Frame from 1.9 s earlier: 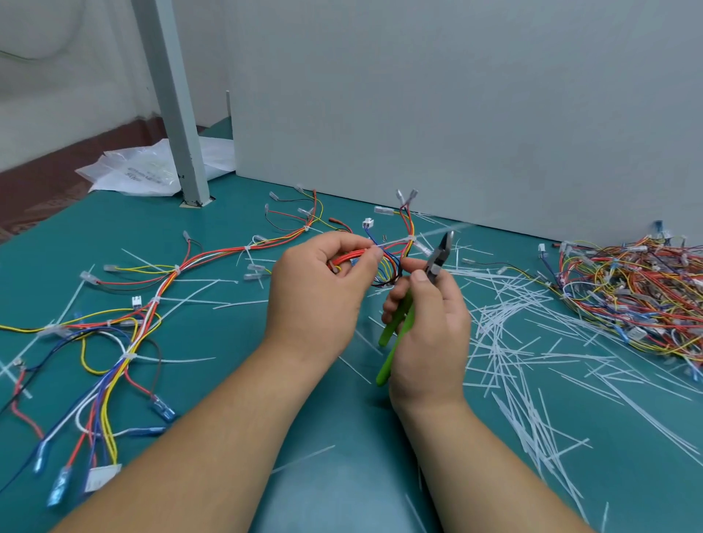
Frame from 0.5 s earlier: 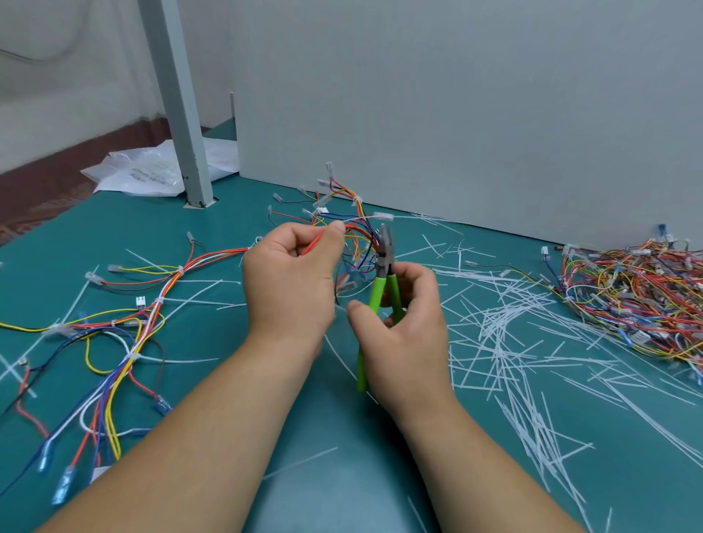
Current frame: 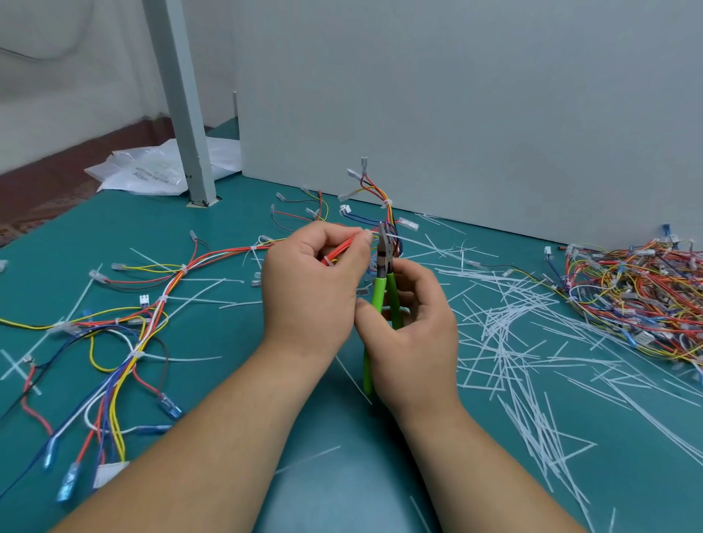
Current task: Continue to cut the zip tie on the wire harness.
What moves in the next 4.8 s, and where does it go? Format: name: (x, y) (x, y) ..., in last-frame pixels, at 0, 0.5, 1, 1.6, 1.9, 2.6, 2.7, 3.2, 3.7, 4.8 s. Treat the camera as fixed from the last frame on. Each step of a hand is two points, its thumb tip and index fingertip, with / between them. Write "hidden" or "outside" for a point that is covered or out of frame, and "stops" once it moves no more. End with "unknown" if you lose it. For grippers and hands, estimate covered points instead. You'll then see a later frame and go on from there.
green-handled cutting pliers: (383, 282) (397, 279) (392, 278) (393, 278) (418, 267) (437, 272) (439, 270) (444, 271) (433, 269) (415, 265)
left hand: (364, 233)/(367, 237) (377, 242)/(383, 233) (361, 237)/(375, 230) (368, 242)/(375, 224) (359, 214)/(373, 220) (420, 282)/(417, 267) (414, 289)/(414, 275) (411, 258)/(412, 274) (453, 282)/(416, 206) (432, 285)/(422, 235)
right hand: (357, 301)/(379, 264) (370, 290)/(397, 255) (368, 286)/(392, 248) (369, 283)/(386, 251) (393, 275)/(401, 245) (419, 263)/(410, 253) (424, 264)/(414, 251) (432, 261)/(425, 255) (405, 269)/(408, 251) (384, 284)/(400, 253)

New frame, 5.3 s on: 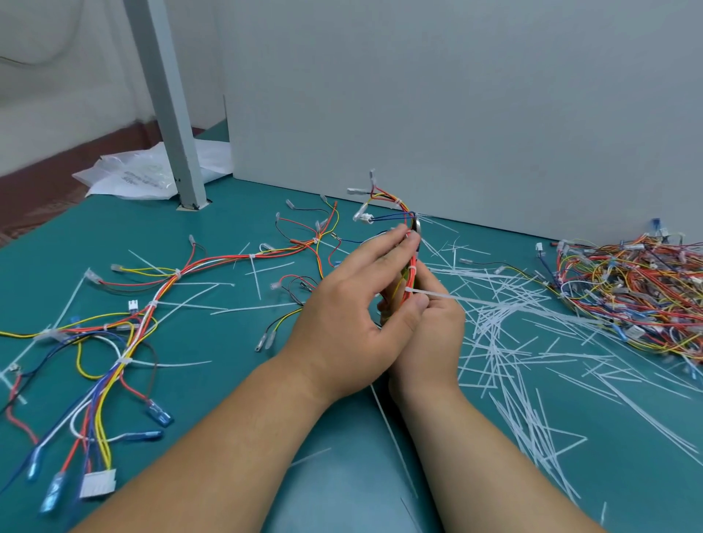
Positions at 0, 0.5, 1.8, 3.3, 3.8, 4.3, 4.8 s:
green-handled cutting pliers: (413, 255) (412, 254) (416, 270) (412, 275) (398, 280) (384, 286) (383, 286)
left hand: (416, 292)/(410, 231) (412, 289)/(410, 233) (403, 279)/(410, 234) (406, 260)/(402, 231) (378, 229)/(384, 256) (362, 233)/(364, 257) (366, 239)/(353, 263)
right hand: (380, 285)/(378, 254) (381, 277)/(380, 255) (394, 268)/(387, 254) (388, 266)/(386, 260) unknown

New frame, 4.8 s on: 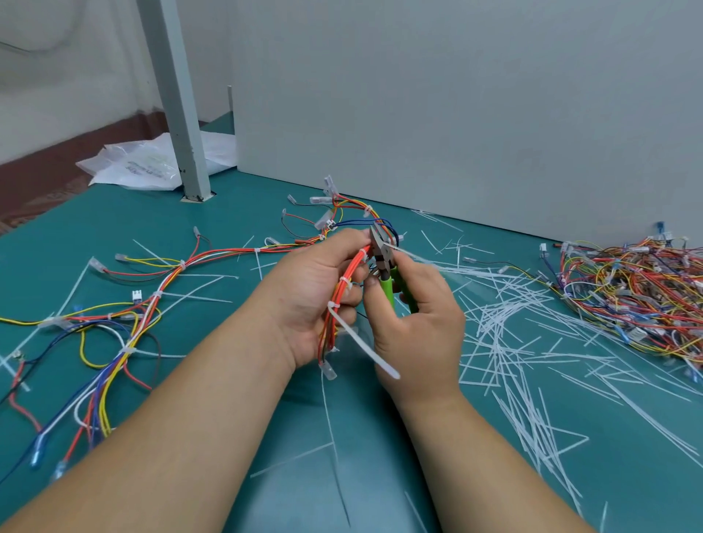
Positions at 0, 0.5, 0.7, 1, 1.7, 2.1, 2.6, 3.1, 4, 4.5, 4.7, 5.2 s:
green-handled cutting pliers: (390, 281) (392, 282) (391, 282) (401, 274) (398, 277) (396, 277) (399, 265) (402, 268) (408, 251) (409, 251) stops
left hand: (375, 234)/(362, 258) (375, 233)/(358, 266) (377, 230)/(371, 255) (382, 233)/(376, 250) (442, 288)/(410, 218) (444, 290)/(407, 211) (430, 278)/(403, 219) (397, 245)/(402, 227) (414, 259)/(407, 230) (414, 260)/(408, 230) (415, 259)/(410, 228) (419, 267)/(413, 226)
right hand: (370, 280)/(377, 251) (373, 282)/(372, 257) (372, 280)/(369, 262) (373, 269)/(365, 261) (392, 263)/(375, 249) (387, 267)/(368, 256) (377, 268)/(371, 267) (378, 262)/(374, 257) (382, 267)/(381, 250) (381, 271)/(381, 254) (382, 270)/(380, 256) (386, 276)/(382, 269)

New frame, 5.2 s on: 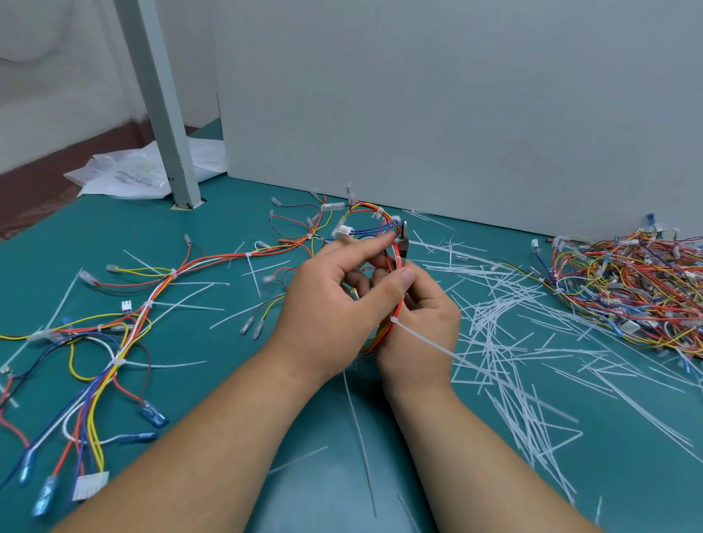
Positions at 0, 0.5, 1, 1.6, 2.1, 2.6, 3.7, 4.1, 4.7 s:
right hand: (376, 278)/(371, 271) (377, 276)/(375, 266) (375, 274)/(374, 259) stops

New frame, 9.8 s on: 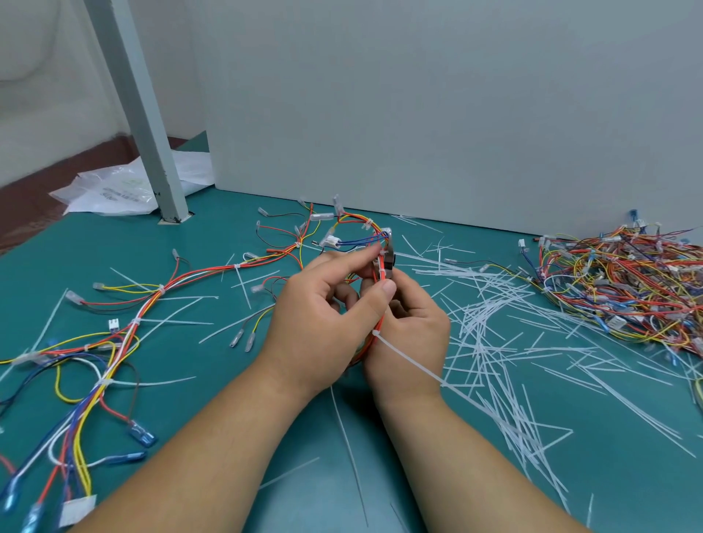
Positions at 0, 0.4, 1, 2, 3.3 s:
green-handled cutting pliers: (390, 264) (386, 262) (372, 263) (390, 265) (398, 279)
left hand: (388, 281)/(387, 238) (383, 278)/(382, 239) (368, 267)/(369, 231) (386, 280)/(386, 237) (381, 268)/(382, 238)
right hand: (362, 286)/(361, 266) (360, 275)/(356, 258) (349, 275)/(351, 239) (365, 277)/(351, 276) (374, 274)/(364, 263)

